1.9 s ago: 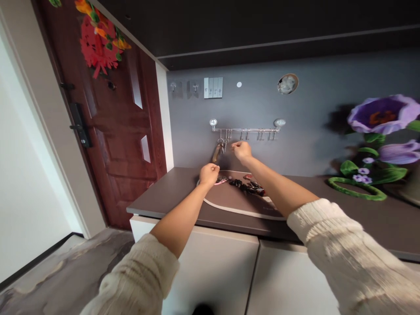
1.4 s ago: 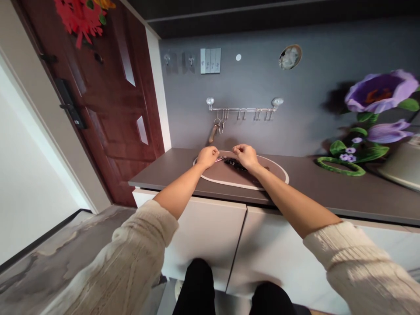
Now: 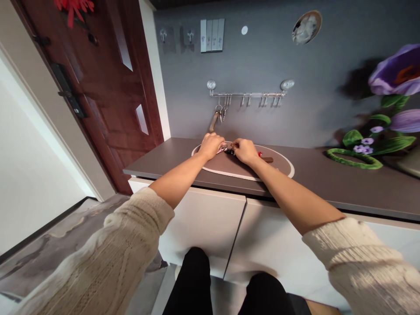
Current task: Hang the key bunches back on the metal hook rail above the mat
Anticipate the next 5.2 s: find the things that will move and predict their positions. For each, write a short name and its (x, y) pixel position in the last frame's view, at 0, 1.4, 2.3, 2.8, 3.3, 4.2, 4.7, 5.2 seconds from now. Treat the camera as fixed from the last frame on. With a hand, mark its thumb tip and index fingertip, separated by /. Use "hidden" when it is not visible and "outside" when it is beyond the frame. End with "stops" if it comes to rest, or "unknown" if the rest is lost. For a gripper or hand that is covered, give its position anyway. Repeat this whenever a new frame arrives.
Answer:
key bunch with pink loop strap: (223, 148) (227, 154) (234, 148) (235, 135) (234, 122) (227, 115) (224, 119) (228, 121)
left hand: (225, 144)/(223, 146) (227, 136)/(227, 139) (226, 138)/(225, 143) (226, 137)/(224, 143) (224, 136)/(223, 143) (224, 135)/(223, 142) (224, 135)/(223, 141) (219, 135)/(220, 140)
right hand: (234, 146)/(231, 146) (231, 140)/(230, 143) (239, 134)/(238, 138) (241, 121)/(239, 126) (239, 110)/(237, 114) (233, 104)/(231, 108) (231, 108)/(230, 112) (234, 115)/(230, 117)

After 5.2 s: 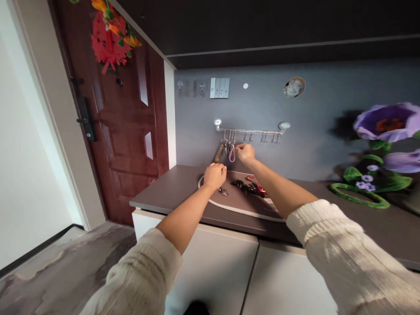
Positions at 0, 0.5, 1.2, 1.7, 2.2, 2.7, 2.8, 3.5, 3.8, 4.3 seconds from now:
small silver key bunch: (222, 192) (222, 192) (222, 192) (227, 188) (229, 180) (233, 174) (233, 174) (235, 181) stops
left hand: (225, 167)/(225, 172) (224, 176)/(224, 176) (223, 193)/(223, 190) (228, 189)/(225, 185) (232, 176)/(228, 175) (232, 172)/(230, 170) (233, 174)/(230, 171) (236, 176)/(233, 175) (235, 175)/(232, 176) (235, 172)/(233, 172)
right hand: (238, 149)/(233, 149) (238, 174)/(236, 172) (242, 181)/(238, 179) (240, 182)/(235, 180) (234, 182)/(233, 186) (234, 178)/(229, 175) (235, 175)/(230, 174) (237, 176)/(233, 179) (237, 175)/(236, 176) (238, 174)/(238, 176)

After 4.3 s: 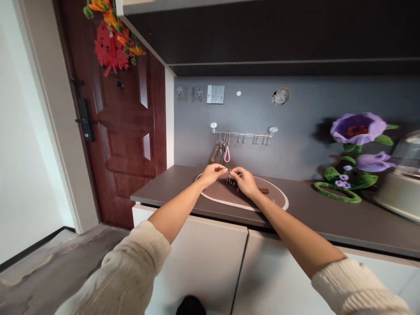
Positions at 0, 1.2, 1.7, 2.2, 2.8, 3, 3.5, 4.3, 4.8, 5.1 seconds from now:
small silver key bunch: (228, 177) (231, 145) (232, 149) (231, 150) (229, 152) hidden hidden hidden hidden hidden
left hand: (228, 170)/(227, 170) (224, 169)/(223, 176) (224, 170)/(223, 177) (223, 171)/(223, 177) (223, 172)/(221, 178) (223, 172)/(221, 178) (234, 180)/(234, 182) (229, 184)/(233, 182) (231, 182)/(234, 181) (233, 183)/(236, 184)
right hand: (231, 172)/(231, 174) (231, 139)/(230, 141) (232, 141)/(231, 142) unknown

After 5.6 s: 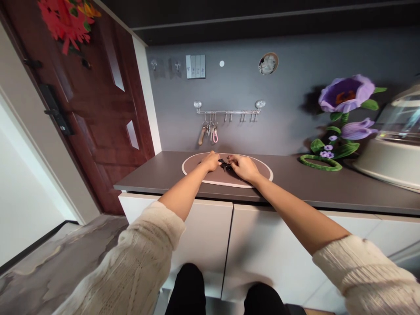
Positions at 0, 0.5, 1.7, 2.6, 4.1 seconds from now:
black-headed key on a ring: hidden (219, 162) (226, 158) (230, 159) (235, 138)
black-headed key on a ring: hidden hidden (226, 164) (226, 163) (216, 156)
left hand: (221, 163)/(219, 162) (217, 160)/(217, 158) (228, 152)/(226, 150) (231, 155)/(230, 155) (220, 144)/(220, 150)
right hand: (232, 162)/(228, 161) (232, 162)/(228, 161) (230, 156)/(228, 158) (234, 153)/(232, 155) (237, 134)/(237, 137)

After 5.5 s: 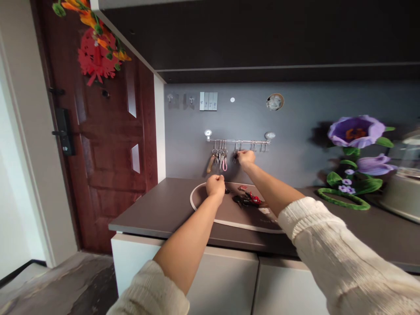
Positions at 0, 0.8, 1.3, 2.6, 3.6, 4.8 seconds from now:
black-headed key on a ring: (226, 190) (226, 191) (226, 191) (235, 192) (238, 191) (246, 159)
left hand: (222, 176)/(224, 181) (222, 187)/(224, 185) (223, 190)/(223, 190) (233, 184)/(235, 185) (234, 182)/(236, 184) (236, 182)/(236, 187)
right hand: (239, 153)/(237, 154) (242, 185)/(238, 186) (241, 190)/(238, 192) (238, 188)/(235, 188) (241, 185)/(238, 186) (249, 153)/(246, 154)

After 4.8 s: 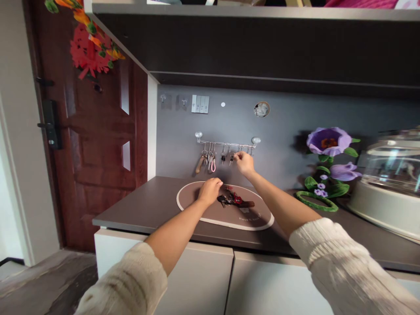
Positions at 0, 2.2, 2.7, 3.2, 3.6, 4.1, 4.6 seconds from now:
left hand: (221, 183)/(222, 187) (221, 184)/(223, 188) (220, 186)/(222, 189) (223, 191)/(225, 192) (223, 194)/(227, 194) (222, 194)/(224, 197) (220, 187)/(221, 190)

